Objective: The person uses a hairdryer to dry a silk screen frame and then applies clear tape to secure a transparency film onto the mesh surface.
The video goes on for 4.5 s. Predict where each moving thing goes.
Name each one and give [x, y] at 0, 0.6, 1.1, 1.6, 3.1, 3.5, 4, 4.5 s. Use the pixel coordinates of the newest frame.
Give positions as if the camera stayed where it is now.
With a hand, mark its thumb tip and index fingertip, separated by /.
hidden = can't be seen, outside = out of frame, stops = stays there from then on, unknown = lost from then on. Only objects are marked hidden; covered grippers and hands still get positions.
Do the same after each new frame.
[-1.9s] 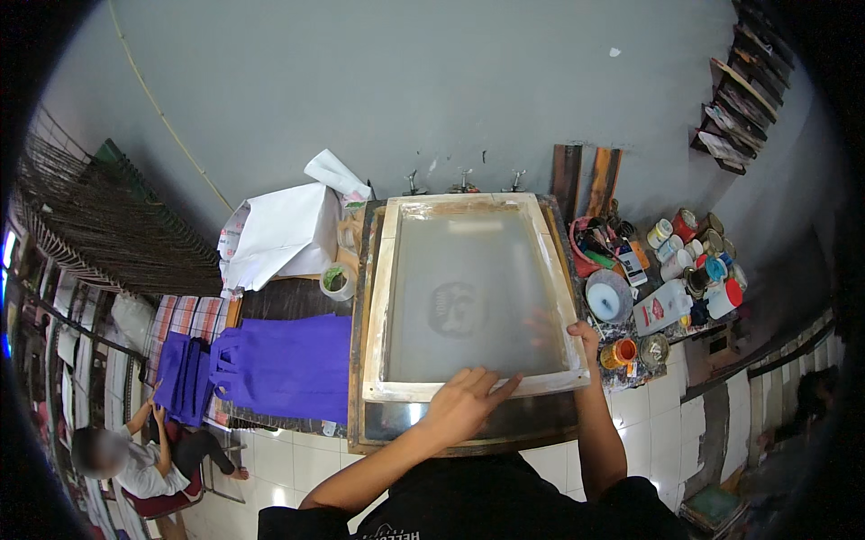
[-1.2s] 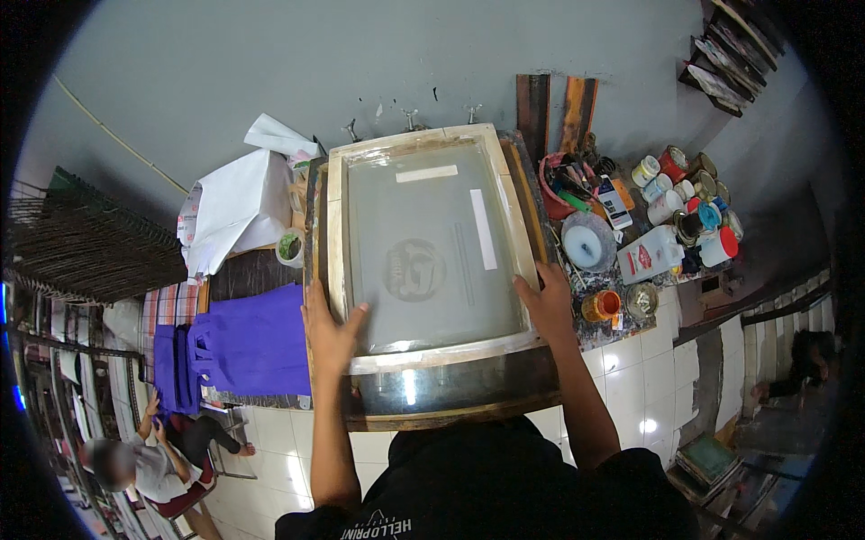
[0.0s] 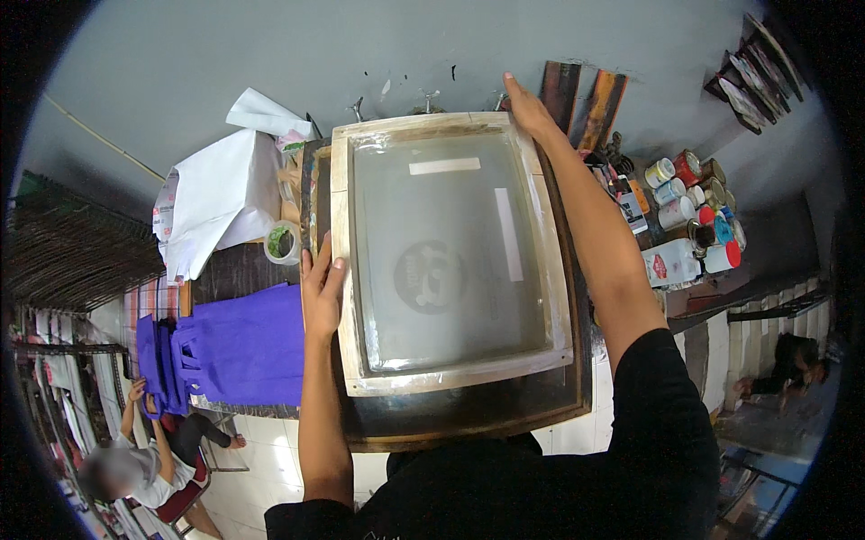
left hand: [338, 259]/[328, 236] [346, 266]/[327, 237] [346, 263]/[329, 237] [355, 265]/[334, 236] [405, 349]/[374, 275] [455, 396]/[465, 345] [453, 393]/[455, 343] [452, 391]/[453, 343]
right hand: [505, 74]/[505, 87] [488, 75]/[488, 102] [424, 84]/[439, 95] [414, 72]/[412, 100] [440, 54]/[438, 43] [515, 84]/[504, 79] stops

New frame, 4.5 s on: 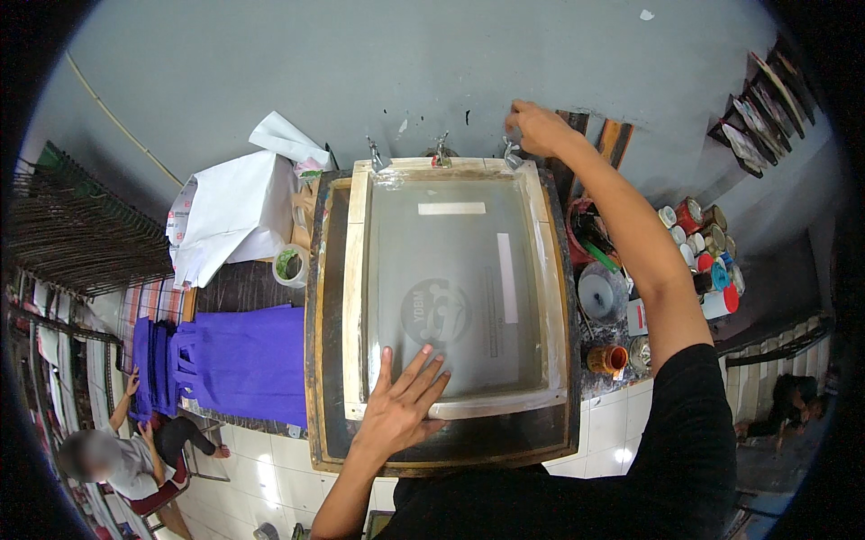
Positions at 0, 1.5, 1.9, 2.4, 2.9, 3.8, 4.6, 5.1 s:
left hand: [443, 423]/[447, 378] [445, 423]/[437, 369] [361, 396]/[366, 340] [367, 386]/[368, 341] [372, 385]/[366, 341] [364, 386]/[331, 331] [390, 341]/[349, 300] [399, 338]/[355, 296]
right hand: [526, 135]/[515, 131] [517, 157]/[507, 136] [509, 151]/[515, 145] [509, 146]/[504, 135] [516, 145]/[502, 134] [509, 148]/[514, 144] [512, 143]/[529, 152] [476, 136]/[461, 132]

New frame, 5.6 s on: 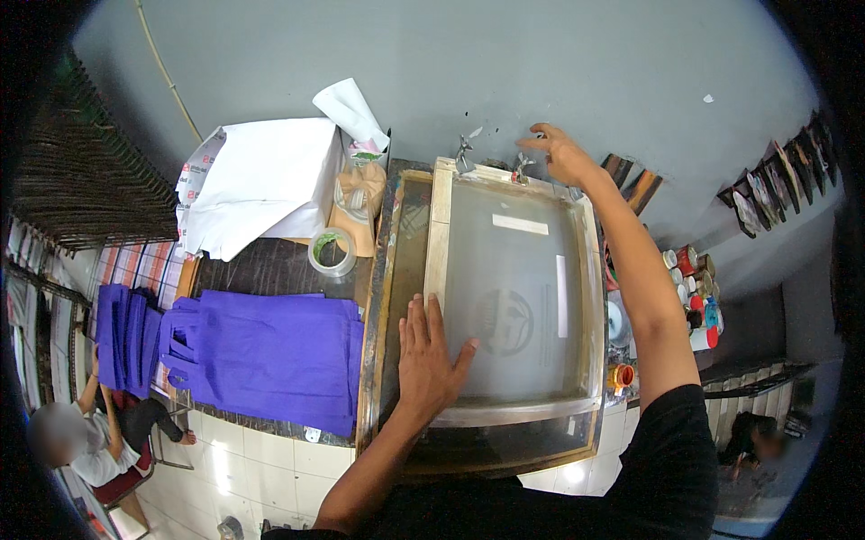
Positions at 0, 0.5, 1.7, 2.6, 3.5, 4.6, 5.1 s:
right hand: [548, 159]/[533, 157] [554, 159]/[536, 153] [515, 159]/[535, 159] [481, 139]/[473, 140] [478, 137]/[475, 133] [457, 142]/[462, 152] [459, 153]/[456, 141]

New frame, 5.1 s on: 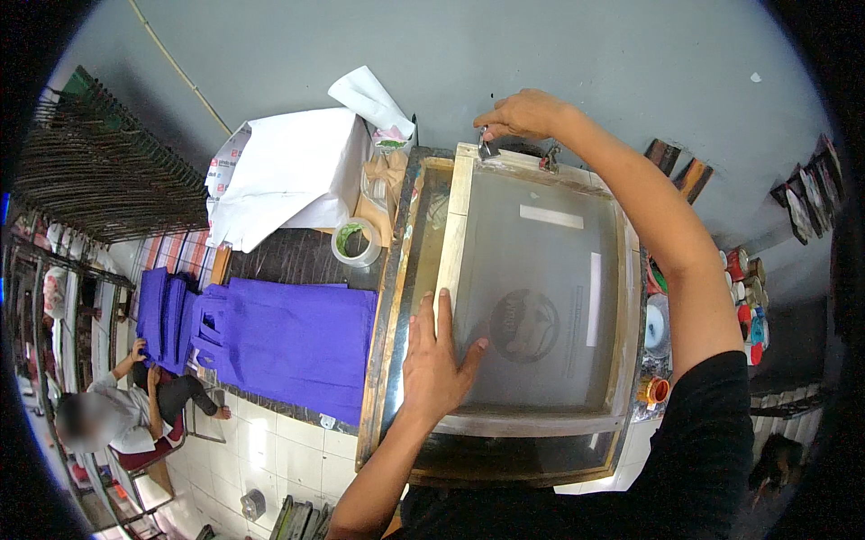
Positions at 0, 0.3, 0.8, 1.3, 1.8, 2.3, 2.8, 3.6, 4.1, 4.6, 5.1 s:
metal screw clamp with red stain: [550, 159] [550, 159] [550, 159] [548, 158] [545, 157] [536, 158] [529, 158] [535, 153] [538, 158] [547, 158] [546, 154]
left hand: [483, 343]/[440, 289] [479, 341]/[436, 290] [483, 341]/[436, 289] [484, 279]/[441, 230] [493, 277]/[447, 227] [491, 279]/[446, 229] [489, 280]/[446, 229] [495, 282]/[454, 231] [499, 283]/[460, 231] [511, 283]/[473, 234] [503, 285]/[468, 237]
right hand: [484, 138]/[483, 125] [473, 134]/[483, 137] [470, 135]/[475, 134] [475, 128]/[482, 123] [553, 151]/[538, 137] [530, 152]/[543, 153] [532, 152]/[531, 147] [600, 158]/[603, 164] [543, 142]/[561, 151] [541, 138]/[554, 150] [475, 133]/[480, 137]

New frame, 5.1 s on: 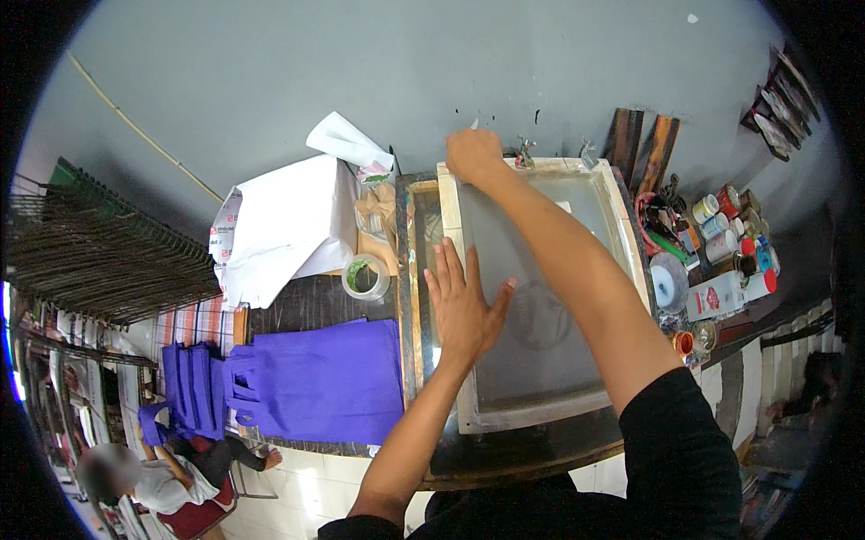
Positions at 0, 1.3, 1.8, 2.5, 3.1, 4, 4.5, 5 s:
right hand: [452, 150]/[458, 152] [534, 132]/[550, 140] [569, 140]/[581, 151] [510, 139]/[525, 149] [475, 141]/[489, 140] [478, 154]/[492, 170] [580, 410]/[588, 385] [595, 402]/[604, 376]

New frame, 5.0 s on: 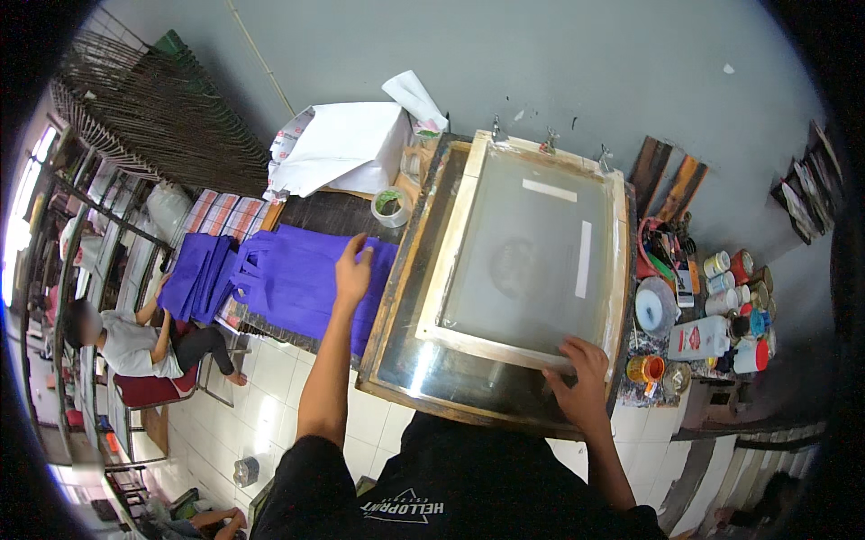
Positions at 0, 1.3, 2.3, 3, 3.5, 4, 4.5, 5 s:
roll of clear tape: [391, 207] [432, 397] [471, 410] [473, 407] [470, 405] [471, 412] [473, 406] [478, 401]
red utility knife: hidden hidden hidden hidden [679, 273] [730, 257] [584, 451] [559, 444]
left hand: [372, 249]/[365, 233] [420, 435]/[427, 419] [489, 412]/[475, 408] [494, 407]/[477, 405] [495, 429]/[488, 383] [484, 441]/[491, 391] [488, 434]/[490, 391] [490, 428]/[488, 388]
right hand: [551, 375]/[565, 350] [465, 412]/[467, 397] [601, 382]/[603, 378] [599, 377]/[609, 371] [680, 271]/[687, 274] [746, 264]/[746, 260] [588, 455]/[606, 402] [553, 456]/[553, 436]

